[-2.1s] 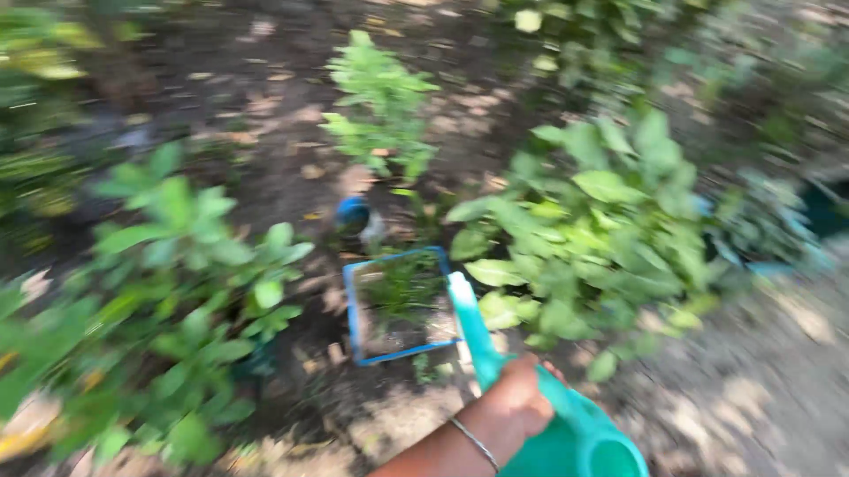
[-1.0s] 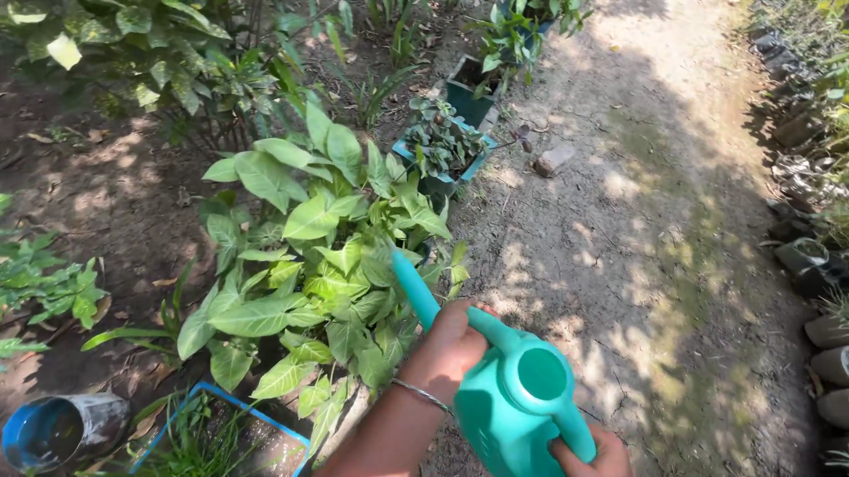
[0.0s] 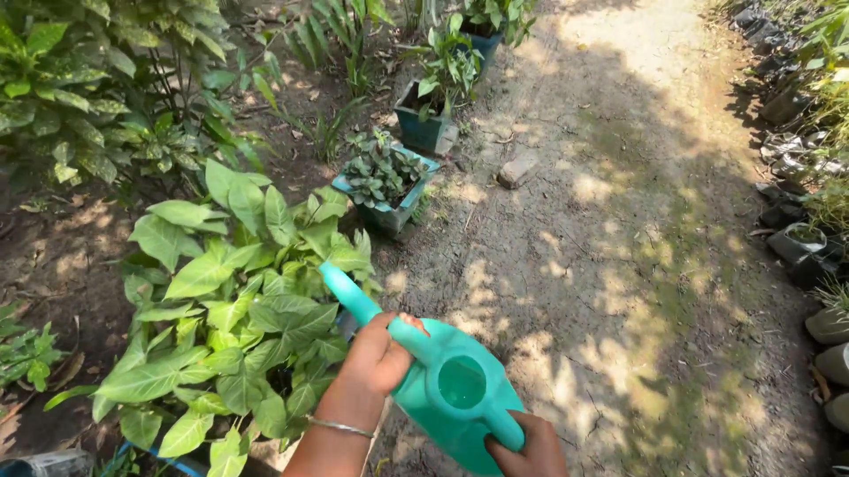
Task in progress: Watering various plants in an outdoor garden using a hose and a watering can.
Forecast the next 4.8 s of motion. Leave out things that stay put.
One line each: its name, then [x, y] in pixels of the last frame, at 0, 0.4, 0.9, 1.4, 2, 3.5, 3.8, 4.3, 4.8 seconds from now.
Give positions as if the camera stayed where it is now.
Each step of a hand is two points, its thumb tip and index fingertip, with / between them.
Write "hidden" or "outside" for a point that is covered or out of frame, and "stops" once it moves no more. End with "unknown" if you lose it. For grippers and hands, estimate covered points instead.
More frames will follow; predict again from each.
teal plastic watering can: [451, 394] [518, 367] [578, 333] [545, 246] [530, 166] [539, 123] [553, 129] [551, 120] [545, 107]
left hand: [395, 310]/[402, 315] [463, 282]/[476, 290] [540, 255]/[549, 261] [503, 189]/[510, 193] [479, 143]/[485, 144] [477, 133]/[488, 126] [495, 129]/[502, 125] [495, 117]/[500, 115] [489, 102]/[498, 98]
right hand: [494, 442]/[489, 420] [556, 433]/[547, 418] [606, 392]/[602, 371] [575, 291]/[570, 283] [562, 171]/[563, 174] [575, 109]/[576, 112] [589, 121]/[583, 121] [586, 112]/[584, 115] [577, 102]/[572, 104]

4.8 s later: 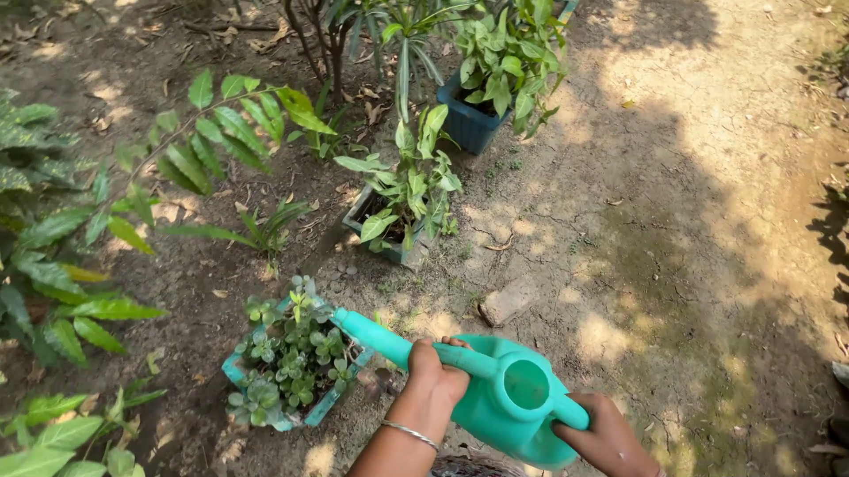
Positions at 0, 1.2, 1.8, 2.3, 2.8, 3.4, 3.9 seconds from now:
teal plastic watering can: [508, 396] [557, 240] [477, 243] [406, 204] [404, 201] [432, 187] [416, 127]
left hand: [430, 339]/[444, 340] [500, 187]/[511, 188] [414, 201]/[424, 201] [345, 180]/[353, 179] [344, 183]/[351, 181] [390, 145]/[393, 146] [385, 85]/[389, 86]
right hand: [558, 429]/[553, 412] [593, 276]/[586, 264] [519, 272]/[508, 258] [439, 212]/[436, 205] [445, 207]/[442, 201] [457, 193]/[462, 193] [420, 111]/[433, 118]

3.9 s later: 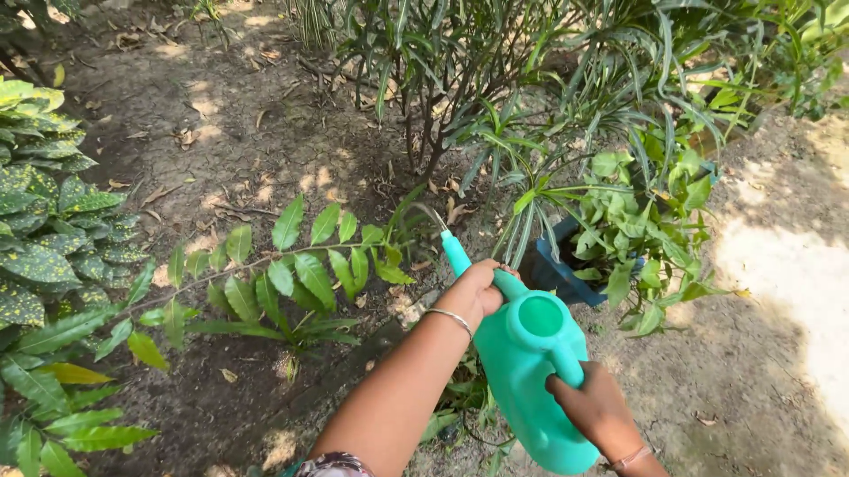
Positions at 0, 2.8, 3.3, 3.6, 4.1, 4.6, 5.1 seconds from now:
teal plastic watering can: [528, 358] outside outside outside outside hidden hidden
left hand: [498, 261]/[504, 267] outside outside outside outside unknown
right hand: [553, 380]/[564, 385] outside outside unknown

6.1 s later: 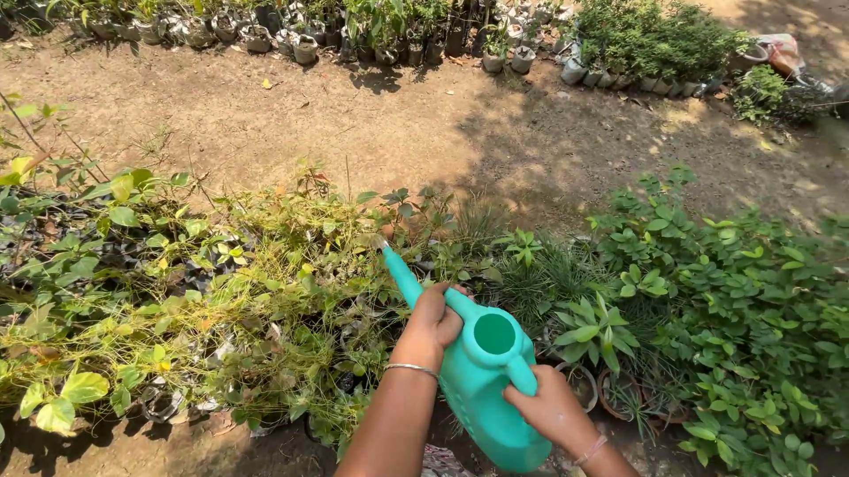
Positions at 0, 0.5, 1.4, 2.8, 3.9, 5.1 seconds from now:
teal plastic watering can: [488, 374] [548, 405] outside outside outside outside
left hand: [446, 281]/[455, 286] [494, 316]/[506, 321] [612, 418]/[627, 430] [608, 417]/[618, 425] [674, 398]/[685, 410] [693, 416]/[708, 432]
right hand: [506, 392]/[512, 392] [576, 430]/[578, 427] outside outside outside outside

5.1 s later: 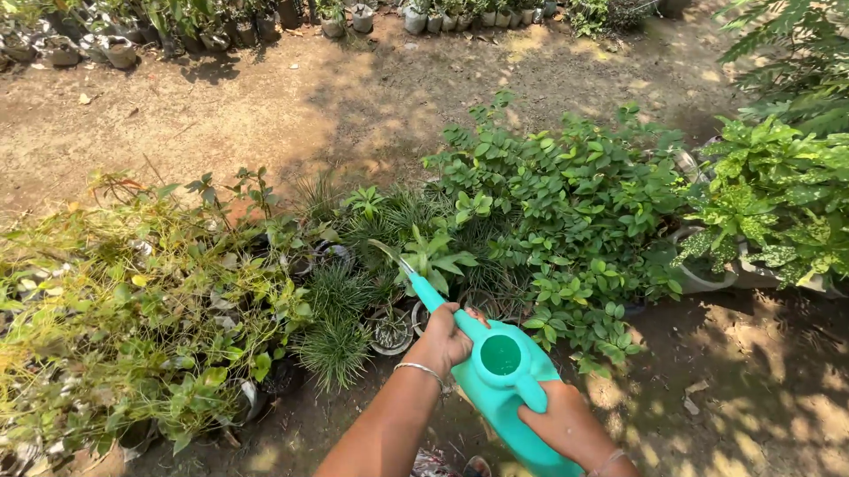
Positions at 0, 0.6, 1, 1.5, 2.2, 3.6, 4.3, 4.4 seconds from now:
teal plastic watering can: [504, 383] [596, 446] [541, 457] [436, 460] [468, 473] [645, 455] [667, 408] [651, 384]
left hand: [460, 303]/[466, 312] [549, 367]/[559, 374] [486, 373]/[495, 382] [406, 355]/[420, 361] [430, 377]/[439, 384] [607, 369]/[618, 379] [626, 328]/[640, 333] [599, 305]/[611, 312]
right hand: [524, 411]/[531, 405] outside/[621, 473] outside outside outside outside [696, 414]/[699, 412] [672, 382]/[673, 378]

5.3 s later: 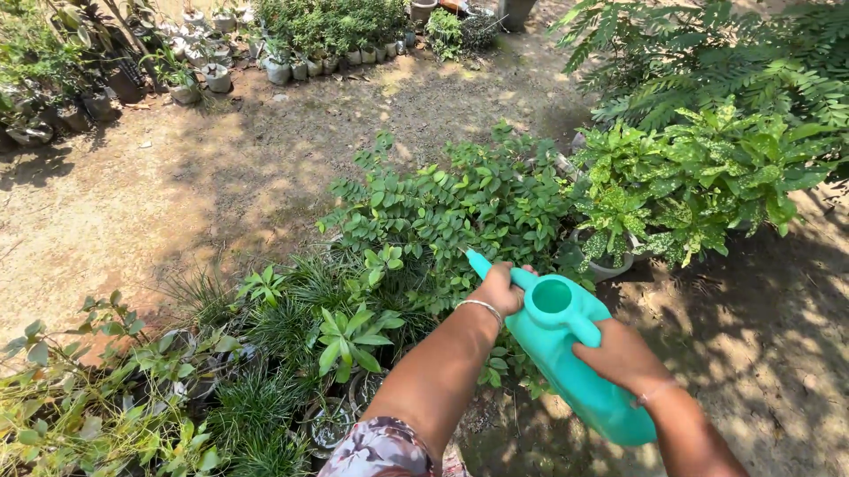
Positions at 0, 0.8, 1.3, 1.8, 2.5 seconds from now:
teal plastic watering can: [565, 342] [584, 374] [639, 377] [625, 275] [614, 296]
left hand: [508, 262]/[524, 268] [526, 291]/[545, 295] [580, 304]/[597, 310] [539, 223]/[554, 222] [532, 250]/[543, 252]
right hand: [578, 347]/[577, 332] [601, 375]/[606, 374] [674, 388]/[672, 388] [655, 264]/[651, 255] [637, 292]/[638, 286]

